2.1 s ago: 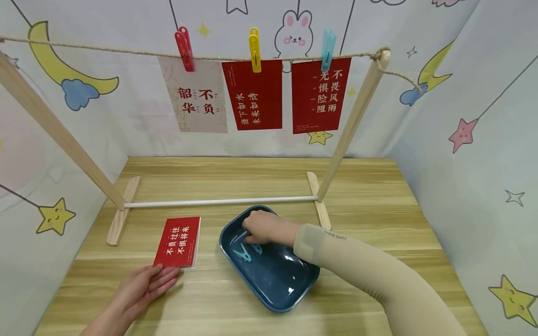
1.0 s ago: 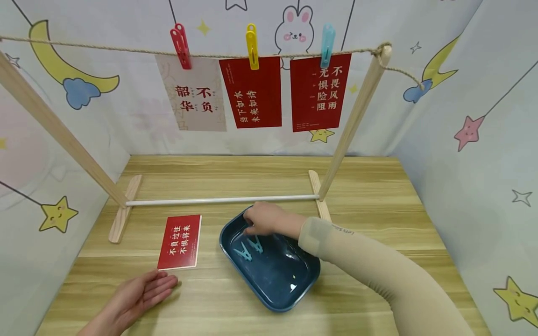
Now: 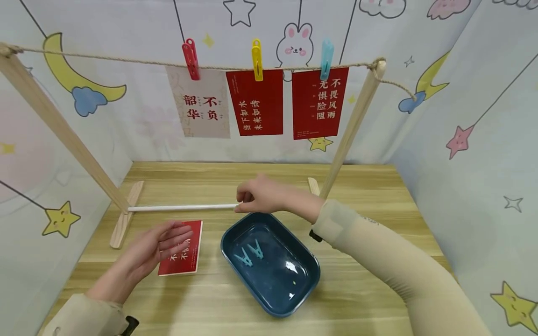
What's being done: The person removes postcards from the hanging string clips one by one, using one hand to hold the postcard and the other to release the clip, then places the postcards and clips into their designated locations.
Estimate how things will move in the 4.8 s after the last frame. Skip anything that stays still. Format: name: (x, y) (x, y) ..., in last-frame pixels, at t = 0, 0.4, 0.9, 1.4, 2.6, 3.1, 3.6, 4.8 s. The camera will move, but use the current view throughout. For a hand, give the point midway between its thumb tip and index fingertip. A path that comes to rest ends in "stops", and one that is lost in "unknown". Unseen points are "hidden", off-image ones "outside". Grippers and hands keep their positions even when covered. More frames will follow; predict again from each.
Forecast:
left hand: (179, 221) (181, 193) (183, 167) (182, 145) (188, 126) (192, 124) (193, 126) unknown
right hand: (235, 207) (234, 180) (229, 145) (207, 103) (168, 32) (173, 38) (178, 46) (179, 53)

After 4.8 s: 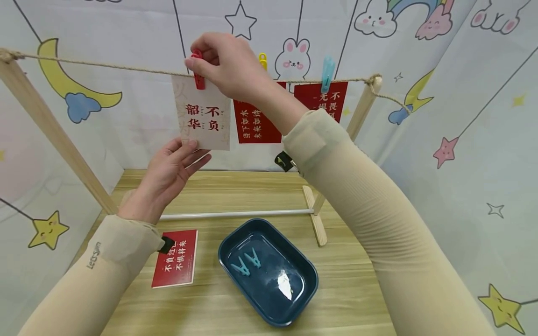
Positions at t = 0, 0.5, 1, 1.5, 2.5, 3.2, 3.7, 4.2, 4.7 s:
white postcard with red characters: hidden (202, 111) (202, 112) (200, 113) (196, 119) (189, 139) (182, 164) (174, 187) (172, 206)
red clothespin: (198, 70) (197, 67) (198, 64) (198, 60) (195, 53) (209, 84) (216, 124) (228, 155) (237, 176)
right hand: (186, 63) (186, 61) (184, 60) (183, 55) (182, 44) (195, 76) (204, 116) (218, 150) (228, 172)

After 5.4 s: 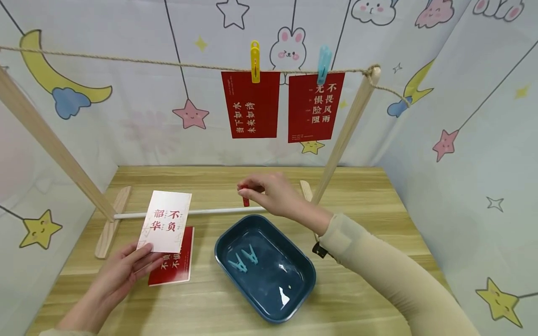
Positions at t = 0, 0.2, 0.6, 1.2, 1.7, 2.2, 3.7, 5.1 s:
white postcard with red characters: (165, 221) (167, 225) (167, 235) (168, 244) (170, 250) (170, 251) (172, 252) (172, 257)
red clothespin: (245, 196) (248, 202) (251, 212) (254, 220) hidden hidden (265, 246) (262, 246)
left hand: (151, 241) (152, 244) (150, 252) (151, 260) (154, 264) (155, 268) (154, 274) (167, 255)
right hand: (236, 191) (239, 198) (241, 208) (246, 225) (247, 236) (249, 237) (246, 235) (247, 226)

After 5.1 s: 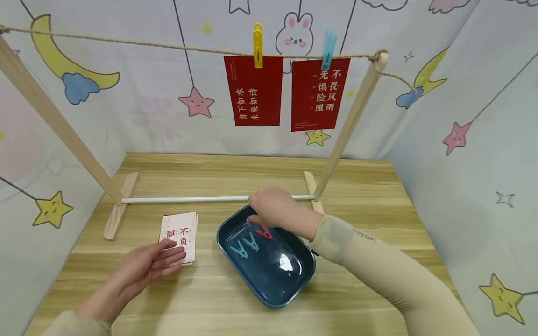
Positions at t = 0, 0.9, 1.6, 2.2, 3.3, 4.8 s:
left hand: (171, 240) (186, 201) (202, 172) (209, 149) (221, 114) (235, 110)
right hand: (249, 215) (253, 197) (253, 172) (261, 137) (266, 59) (251, 32)

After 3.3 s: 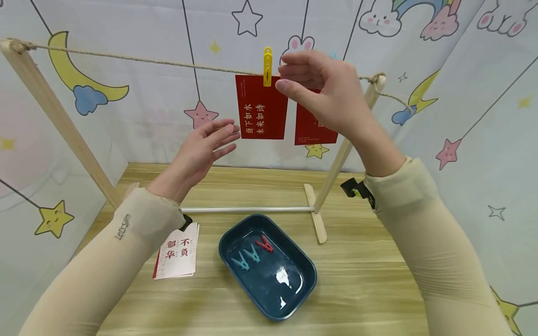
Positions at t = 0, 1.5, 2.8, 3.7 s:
left hand: (229, 127) (243, 123) (242, 125) (239, 126)
right hand: (277, 79) (262, 54) (260, 58) (256, 56)

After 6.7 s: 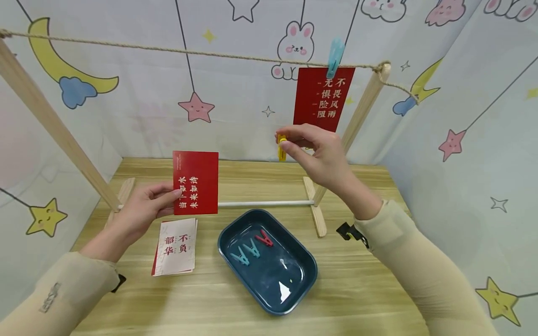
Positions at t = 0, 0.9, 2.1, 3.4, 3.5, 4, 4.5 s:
red postcard with two lines of white characters: (196, 183) (181, 219) (174, 245) (175, 247) stops
yellow clothespin: (282, 148) (270, 199) (260, 242) (256, 271) (256, 271) (258, 275) (255, 280)
left hand: (180, 191) (165, 225) (160, 247) (158, 251) (157, 251) (154, 254) (148, 256)
right hand: (276, 141) (262, 192) (249, 234) (245, 265) (245, 265) stops

